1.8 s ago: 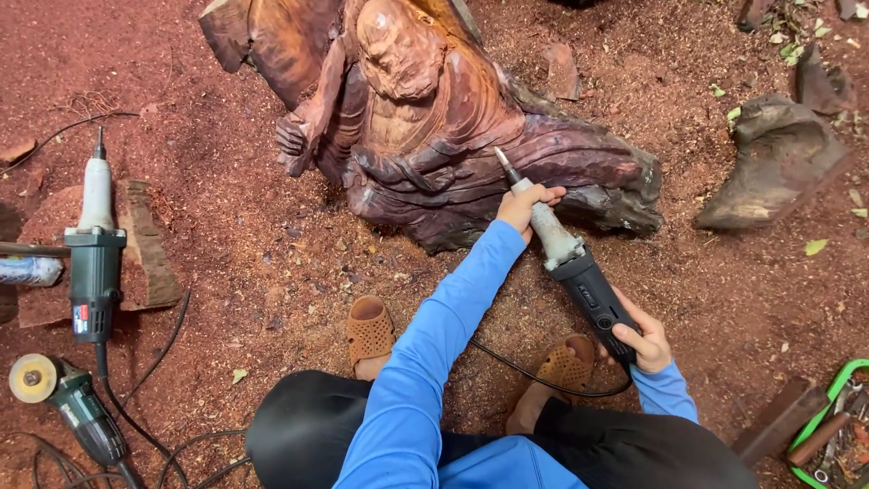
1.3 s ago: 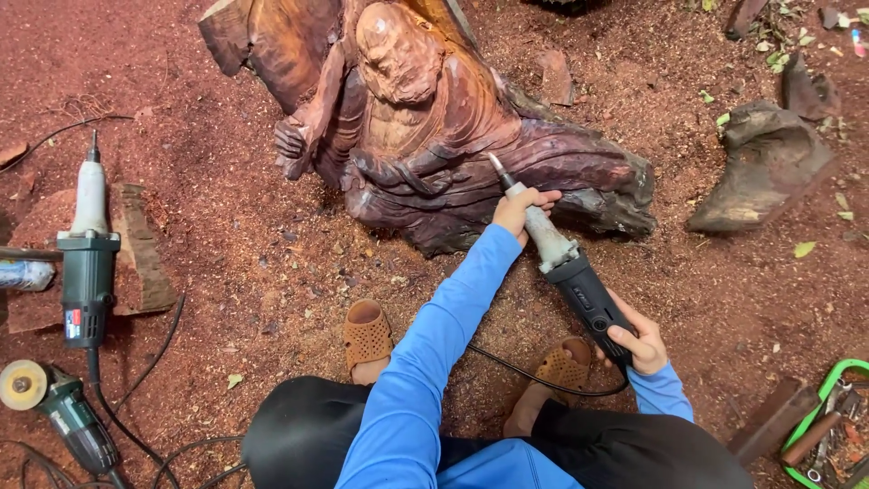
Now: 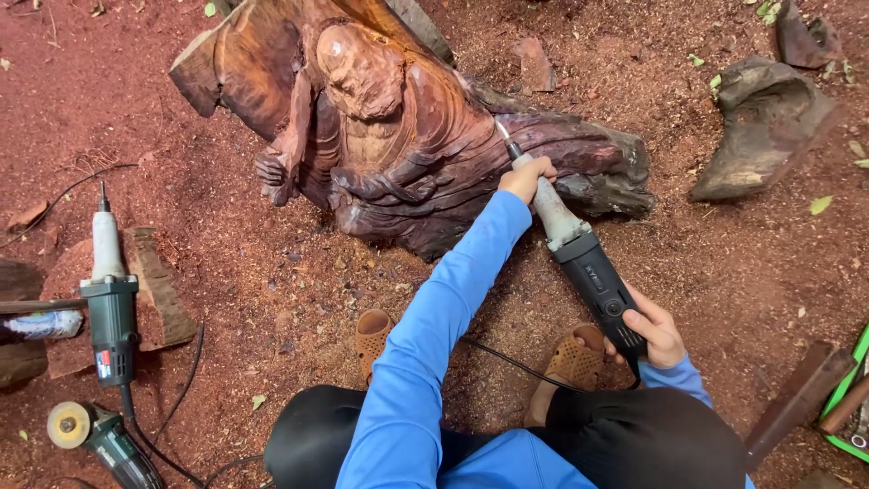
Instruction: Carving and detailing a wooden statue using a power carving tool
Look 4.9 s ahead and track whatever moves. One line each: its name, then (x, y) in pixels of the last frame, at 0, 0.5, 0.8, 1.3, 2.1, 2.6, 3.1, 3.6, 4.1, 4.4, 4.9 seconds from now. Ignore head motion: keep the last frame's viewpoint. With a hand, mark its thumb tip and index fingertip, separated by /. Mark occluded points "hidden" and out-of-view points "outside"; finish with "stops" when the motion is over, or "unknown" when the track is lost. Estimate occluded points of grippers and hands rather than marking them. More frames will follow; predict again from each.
left hand: (558, 174)/(553, 182) (546, 186)/(540, 191) (567, 156)/(562, 166) (557, 144)/(555, 152) (558, 161)/(555, 170) (556, 171)/(558, 177) (549, 172)/(554, 176) (578, 155)/(564, 167) (560, 175)/(562, 178) (572, 165)/(572, 173) (557, 166)/(557, 170)
right hand: (625, 312)/(616, 277) (625, 325)/(617, 288) (642, 334)/(644, 283) (645, 314)/(646, 256) (644, 331)/(646, 281) (640, 333)/(644, 283) (648, 319)/(649, 269) (641, 330)/(640, 281) (645, 332)/(642, 282) (634, 336)/(633, 289) (646, 326)/(644, 274)

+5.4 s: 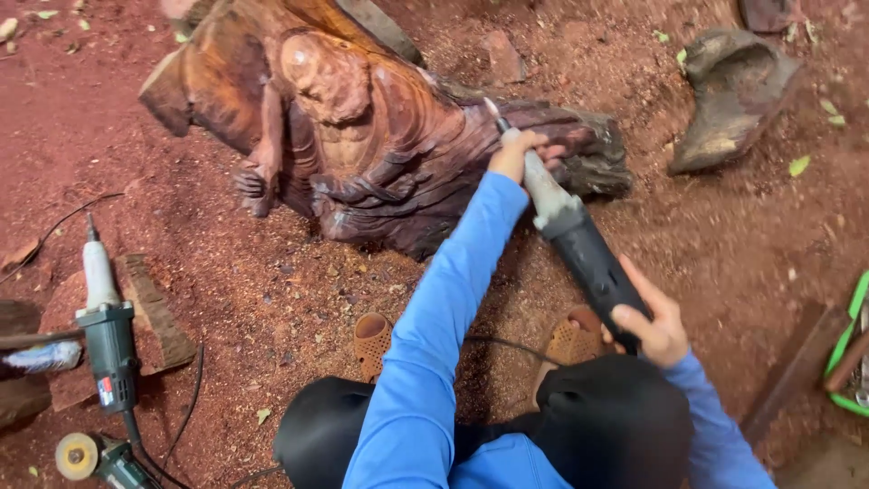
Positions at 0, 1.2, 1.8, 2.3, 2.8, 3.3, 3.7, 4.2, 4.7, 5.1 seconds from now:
black and silver die grinder: (568, 227) (344, 229) (98, 247) (188, 201) (211, 206) stops
carved wooden statue: (379, 141) (379, 141) (379, 141) (379, 141) (379, 141) (379, 141) (395, 134) (404, 119) (464, 32) (445, 51)
left hand: (548, 136)/(545, 141) (231, 142)/(268, 116) (147, 259)/(80, 253) (216, 210)/(168, 208) (230, 213)/(188, 216) (315, 266)/(281, 232) (324, 228)/(325, 216) (354, 232)/(342, 216) (368, 131)/(347, 108) (361, 128)/(351, 113)
right hand: (615, 316)/(619, 265) (424, 335)/(381, 211) (428, 289)/(390, 233) (558, 292)/(536, 252) (600, 244)/(596, 212) (613, 130)/(624, 104) (601, 125)/(598, 111) (618, 134)/(609, 120) (631, 95)/(628, 106) (671, 159)/(679, 152)

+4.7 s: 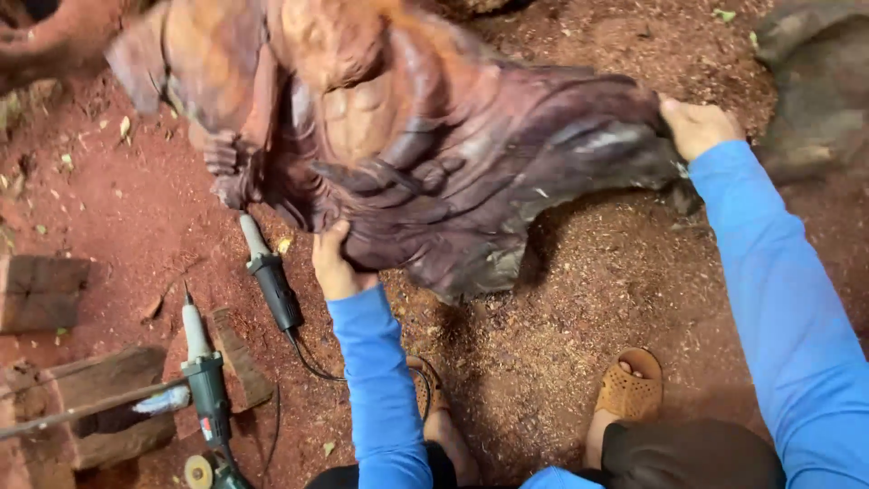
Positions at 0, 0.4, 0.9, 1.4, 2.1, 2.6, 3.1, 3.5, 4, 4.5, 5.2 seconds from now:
carved wooden statue: (401, 136) (401, 139) (400, 145) (398, 143) (393, 154) (423, 164) (450, 179) (421, 203) (420, 160) (408, 180) (420, 149)
curved gray-brown wood chunk: (817, 88) (817, 88) (817, 88) (817, 88) (817, 88) (817, 88) (788, 213) (781, 344) (582, 295) (544, 261) (550, 238)
left hand: (346, 223)/(331, 198) (340, 221)/(336, 202) (335, 212)/(339, 202) (468, 269)/(461, 256) (466, 280)/(447, 270) (469, 282)/(444, 274) (410, 300)/(436, 271) (421, 298)/(444, 267) (444, 284)/(461, 273) (462, 282)/(449, 284) (464, 303)/(444, 280)
right hand: (665, 104)/(670, 111) (718, 183)/(730, 172) (496, 272)/(515, 268) (496, 268)/(499, 263) (702, 181)/(705, 169) unknown

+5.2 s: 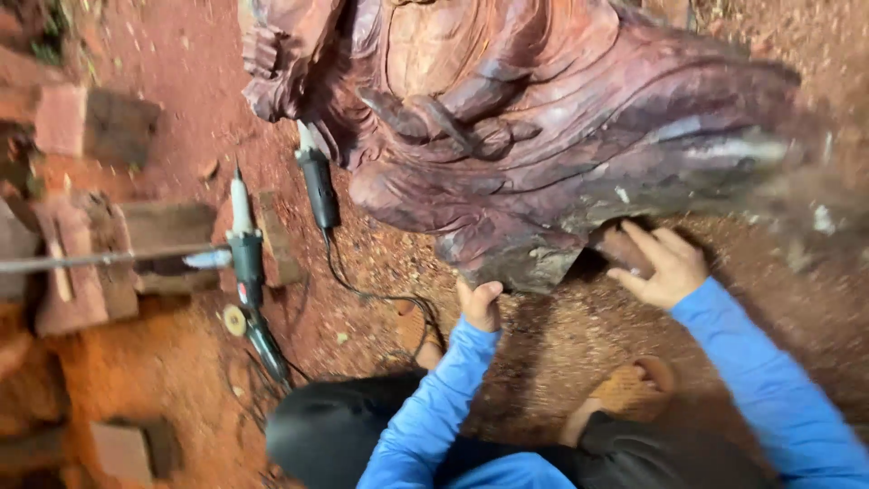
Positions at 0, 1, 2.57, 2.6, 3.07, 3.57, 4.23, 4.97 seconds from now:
black and silver die grinder: (315, 168) (315, 168) (315, 168) (315, 168) (316, 163) (334, 163) (321, 197) (408, 346)
carved wooden statue: (502, 115) (510, 124) (486, 141) stops
curved gray-brown wood chunk: (618, 249) (629, 258) (631, 243) (636, 242) (630, 250) stops
left hand: (498, 284)/(486, 250) (463, 255)/(443, 222) (469, 311)/(472, 259) (467, 308)/(471, 267) (290, 167)/(285, 159) (327, 145)/(300, 136) (298, 184)/(298, 179) (330, 310)/(368, 292)
right hand: (611, 274)/(626, 222) (631, 275)/(651, 238) (640, 257)/(665, 213) (646, 259)/(671, 216) (686, 291)/(732, 266) (591, 439)/(600, 427) (625, 453)/(623, 447) (369, 445)/(397, 379)

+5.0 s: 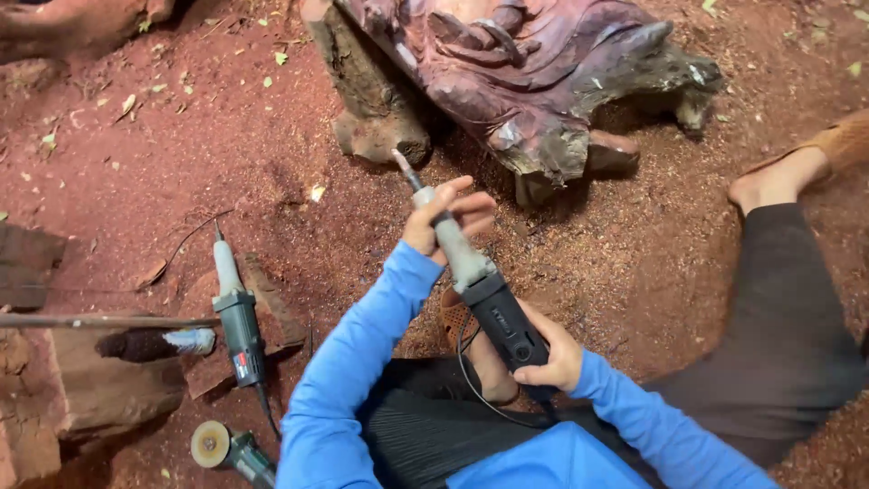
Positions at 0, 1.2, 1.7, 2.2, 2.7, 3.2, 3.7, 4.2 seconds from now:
black and silver die grinder: (486, 293) (558, 276) (549, 273) (545, 288) (557, 291) (550, 281) stops
left hand: (451, 190)/(468, 183) (511, 202)/(513, 198) (498, 200)/(500, 197) (504, 208)/(502, 209) (534, 196)/(540, 196) (536, 190)/(551, 175) stops
right hand: (512, 375)/(507, 292) (627, 311)/(605, 273) (613, 355)/(598, 302) (618, 355)/(587, 299) (598, 350)/(571, 309) (565, 348)/(555, 309) stops

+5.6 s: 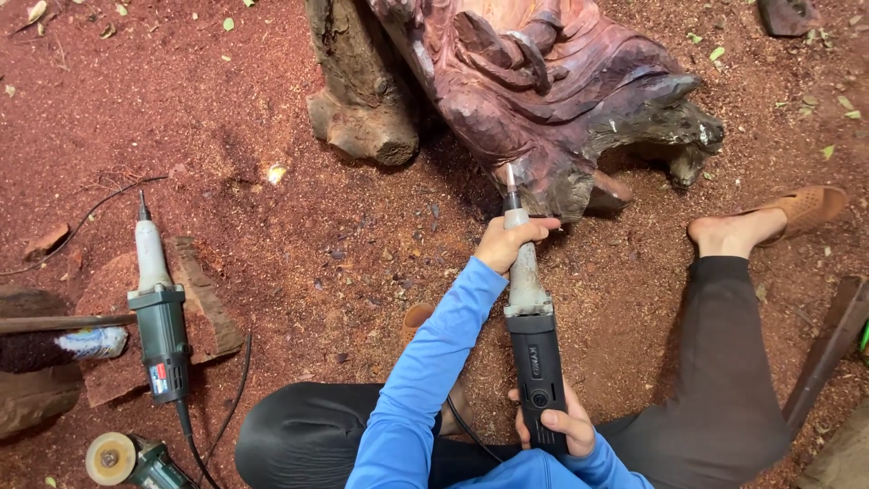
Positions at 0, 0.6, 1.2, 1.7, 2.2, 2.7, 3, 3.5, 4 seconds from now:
black and silver die grinder: (531, 323) (535, 323) (537, 321) (559, 321) (564, 321) (567, 322) (552, 290) stops
left hand: (545, 231)/(555, 221) (545, 234)/(555, 223) (539, 234)/(553, 223) (556, 224)/(562, 219) (555, 226)/(565, 219) (549, 230)/(566, 215) (529, 194)/(548, 187) (529, 191)/(542, 190) (536, 198)/(543, 191)
right hand: (544, 414)/(526, 377) (550, 415)/(535, 373) (557, 408)/(542, 361) (587, 411)/(569, 359) (587, 408)/(574, 351) (611, 411)/(622, 339) (589, 382)/(609, 319) (586, 380)/(604, 317) (593, 384)/(608, 320)

